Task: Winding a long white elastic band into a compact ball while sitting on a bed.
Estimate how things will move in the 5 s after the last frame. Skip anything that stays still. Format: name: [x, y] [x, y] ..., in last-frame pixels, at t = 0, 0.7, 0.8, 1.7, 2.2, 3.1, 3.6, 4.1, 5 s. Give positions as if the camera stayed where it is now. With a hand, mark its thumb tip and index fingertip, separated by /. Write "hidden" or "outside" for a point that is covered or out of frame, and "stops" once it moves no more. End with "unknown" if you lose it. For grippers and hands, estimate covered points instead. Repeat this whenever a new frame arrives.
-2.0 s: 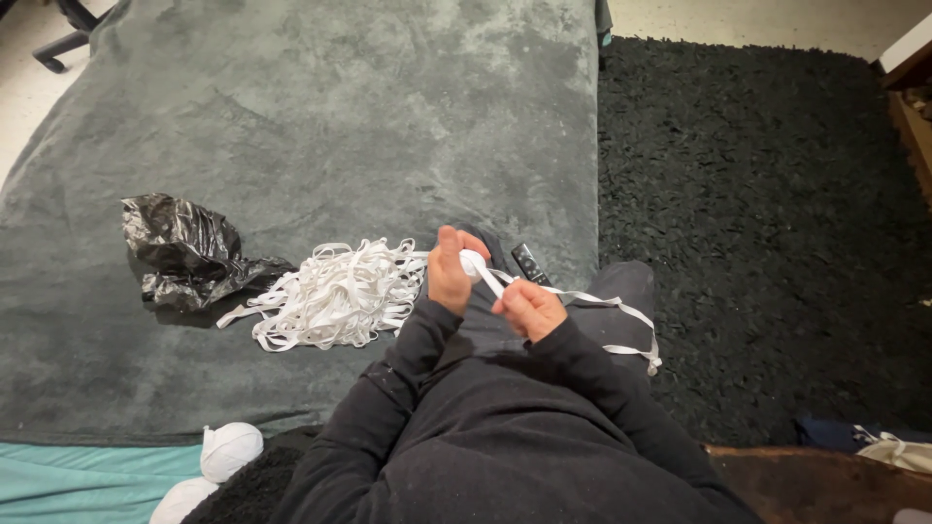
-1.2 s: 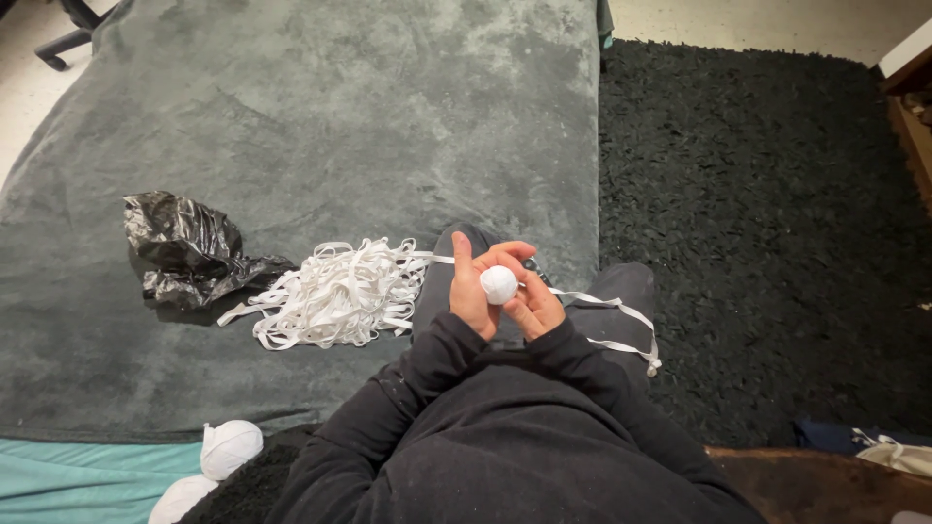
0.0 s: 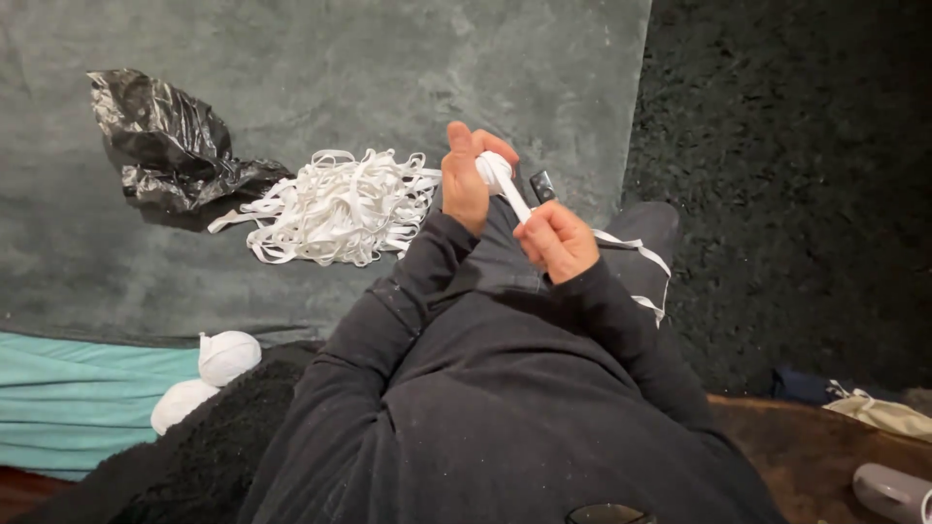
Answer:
small ball of white elastic: [492, 170] [522, 205] [524, 207] hidden hidden hidden hidden hidden hidden
long white elastic band: [520, 208] [618, 239] [619, 240] [610, 235] [541, 215] [641, 252] [547, 249] [539, 230] [607, 226]
left hand: [456, 129]/[516, 161] [481, 143]/[551, 202] [484, 146]/[556, 204] [567, 242]/[538, 223] [448, 156]/[442, 168] [288, 109]/[295, 136] [441, 147]/[441, 161] [536, 185]/[520, 198] [350, 112]/[351, 143]
right hand: [528, 219]/[517, 232] [527, 224]/[546, 201] [526, 229]/[552, 188] [534, 220]/[519, 220] [590, 238]/[584, 220] outside/[926, 305] [680, 255]/[693, 229] [543, 243]/[526, 256] [812, 292]/[808, 288]

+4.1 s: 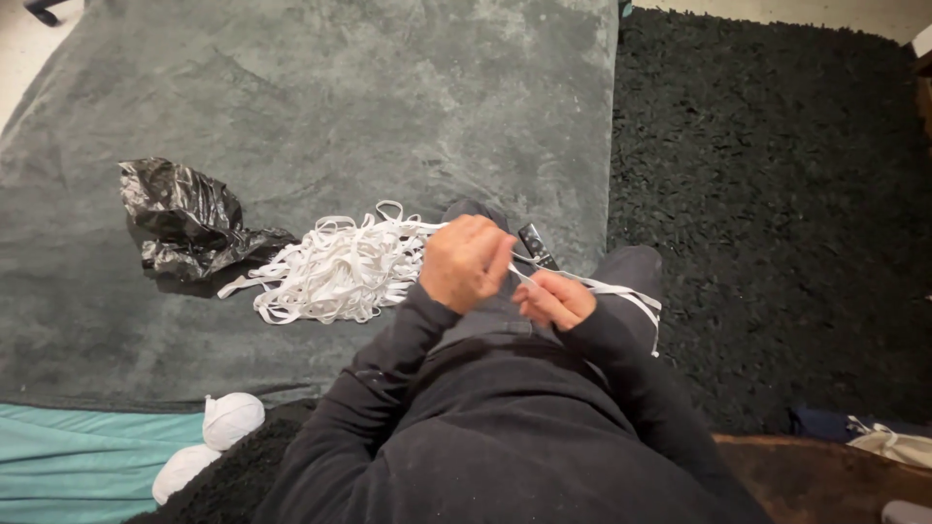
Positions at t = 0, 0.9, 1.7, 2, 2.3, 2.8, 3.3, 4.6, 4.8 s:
long white elastic band: [521, 277] [586, 270] [553, 300] [585, 283] [523, 273] [566, 271] [590, 297] [525, 254] [556, 261]
left hand: [512, 237]/[500, 249] [346, 185]/[348, 210] [519, 251]/[503, 264] [525, 263]/[509, 274] [482, 230]/[470, 248] [370, 190]/[367, 215] [313, 186]/[317, 211] [389, 194]/[387, 214] [343, 185]/[343, 212]
right hand: [527, 289]/[514, 301] [794, 320]/[790, 317] [581, 282]/[574, 258] [514, 291]/[500, 305] [560, 291]/[555, 301] [742, 314]/[733, 314] [853, 343]/[853, 354] [643, 285]/[640, 288] [744, 310]/[741, 313]

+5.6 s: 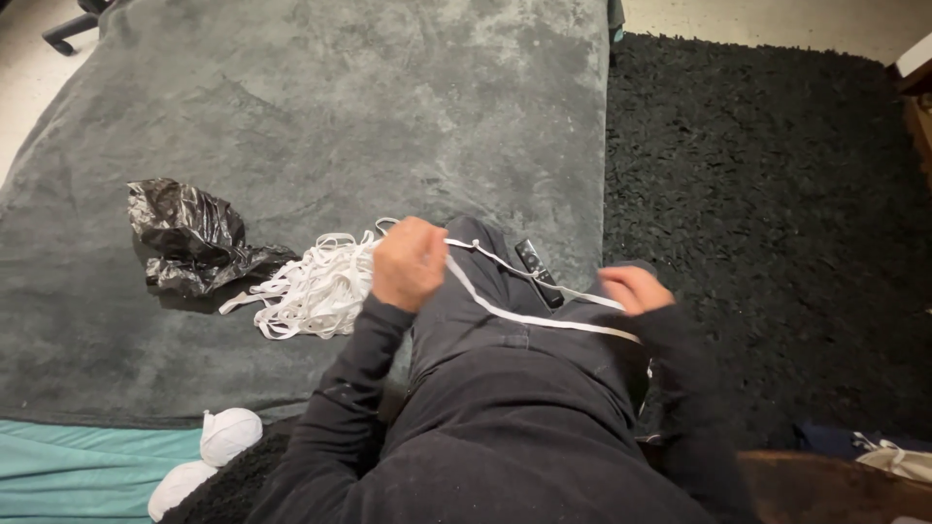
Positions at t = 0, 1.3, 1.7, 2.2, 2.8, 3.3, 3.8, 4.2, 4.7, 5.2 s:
small ball of white elastic: hidden [483, 257] [488, 263] [493, 265] [486, 253] [479, 242] [485, 253] [493, 268] [500, 269] [504, 272]
long white elastic band: [532, 320] [581, 297] [581, 296] [581, 296] [581, 294] [499, 260] [581, 294] stops
left hand: [442, 227]/[437, 245] [475, 219]/[490, 239] [489, 223]/[501, 245] [485, 228]/[513, 256] [517, 268]/[495, 273] [444, 214]/[497, 236] [445, 210]/[502, 240] [451, 225]/[516, 263] [464, 224]/[524, 268] [469, 228]/[528, 266]
right hand: [610, 285]/[603, 273] [486, 276]/[487, 289] [492, 276]/[494, 284] [492, 282]/[498, 237] [504, 270]/[493, 273] [515, 269]/[502, 276] [496, 273]/[493, 276] [492, 291]/[504, 254] stops

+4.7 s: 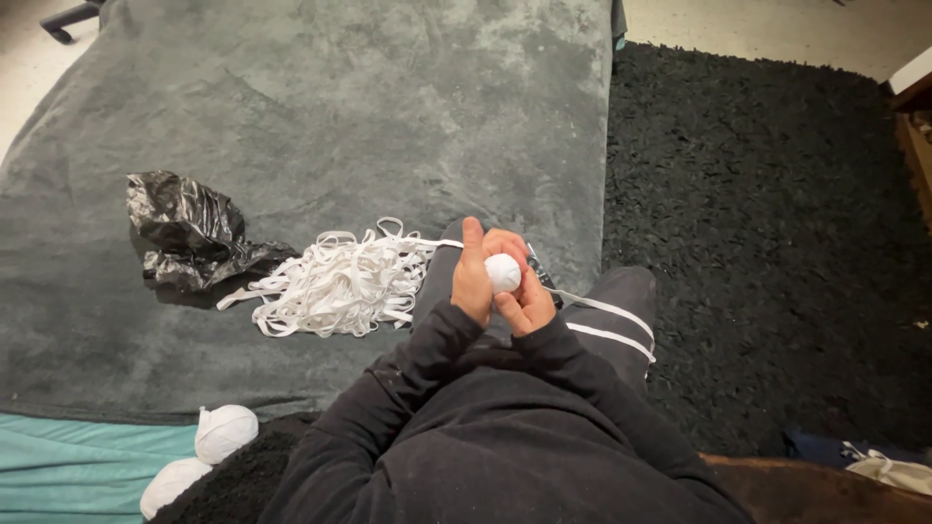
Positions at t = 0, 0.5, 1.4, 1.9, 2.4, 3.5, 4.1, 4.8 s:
small ball of white elastic: [502, 272] [506, 275] [483, 238] [489, 247] [501, 262] hidden hidden [475, 257]
long white elastic band: [585, 301] [586, 299] [510, 247] [583, 298] [585, 299] [588, 300] [587, 299] [484, 278]
left hand: [468, 226]/[526, 271] [472, 231]/[530, 270] [455, 212]/[497, 232] [453, 209]/[503, 231] [460, 221]/[519, 252] [531, 279]/[525, 281] [502, 260]/[490, 274] [470, 225]/[485, 244]
right hand: [494, 291]/[500, 257] [497, 292]/[502, 260] [532, 255]/[513, 261] [500, 269]/[495, 282] [498, 281]/[515, 243] [512, 280]/[518, 312] [507, 271]/[501, 286] [485, 286]/[483, 295]

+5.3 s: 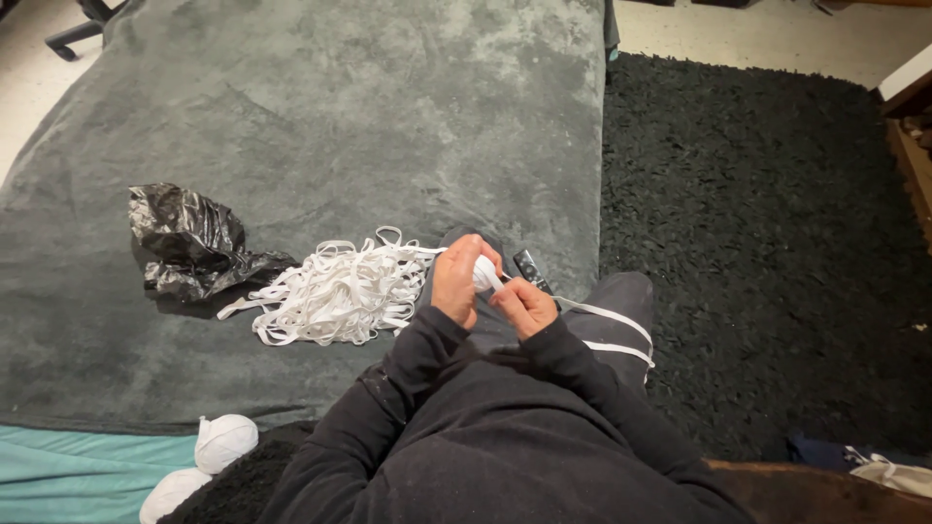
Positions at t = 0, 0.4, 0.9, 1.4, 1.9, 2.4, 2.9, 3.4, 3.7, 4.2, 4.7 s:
small ball of white elastic: [484, 272] [488, 282] [493, 288] hidden hidden hidden [489, 245] [495, 265] [499, 276] [523, 276] [509, 275]
long white elastic band: [582, 307] [583, 307] [582, 307] [583, 307] [581, 306] [511, 276] [494, 275] [587, 308] stops
left hand: [480, 240]/[493, 260] [490, 247]/[502, 270] [499, 259]/[510, 284] [532, 295]/[533, 274] [534, 304]/[506, 301] [501, 261]/[498, 273] [463, 209]/[505, 238] [473, 219]/[515, 256] [477, 229]/[531, 276] [522, 259]/[533, 251] [512, 266]/[498, 273]
right hand: [498, 291]/[494, 303] [492, 295]/[489, 301] [495, 302]/[494, 257] [515, 299]/[503, 302] [505, 298]/[503, 310] [521, 279]/[519, 289] [499, 289]/[494, 296] [496, 287]/[504, 288] [492, 299]/[509, 265] [525, 277]/[523, 309] [511, 281]/[499, 299]

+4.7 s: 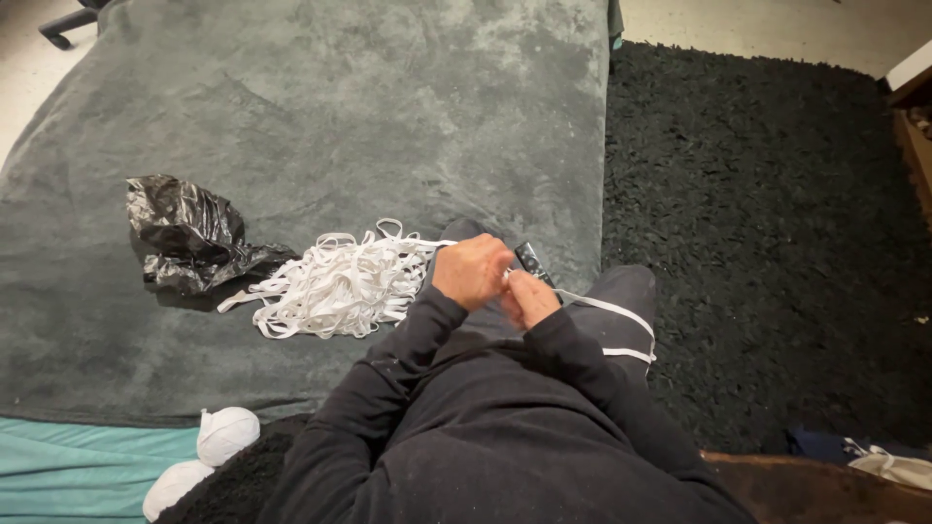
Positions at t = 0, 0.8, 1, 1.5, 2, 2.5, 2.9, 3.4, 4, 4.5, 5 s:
small ball of white elastic: [510, 268] [486, 266] [489, 271] [501, 279] [498, 272] [494, 265] [491, 259] [498, 267] [514, 285] [504, 273] [496, 242]
long white elastic band: [585, 300] [588, 301] [587, 300] [586, 300] [586, 300] [516, 269] [499, 275] [588, 301] [587, 301] [588, 300] [503, 265]
left hand: [513, 258]/[498, 266] [451, 228]/[504, 260] [453, 229]/[511, 269] [471, 233]/[534, 278] [542, 292]/[510, 276] [506, 271]/[499, 270] [473, 237]/[499, 249] [467, 228]/[517, 258] [526, 272]/[531, 278] [521, 272]/[511, 262] [465, 205]/[511, 242]
right hand: [512, 274]/[500, 292] [497, 280]/[491, 290] [501, 283]/[501, 277] [507, 288]/[506, 254] [514, 276]/[499, 279] [529, 267]/[517, 280] [506, 281]/[496, 294] [501, 282]/[495, 277] [516, 280]/[510, 293] [515, 270]/[514, 292] [510, 273]/[496, 278]

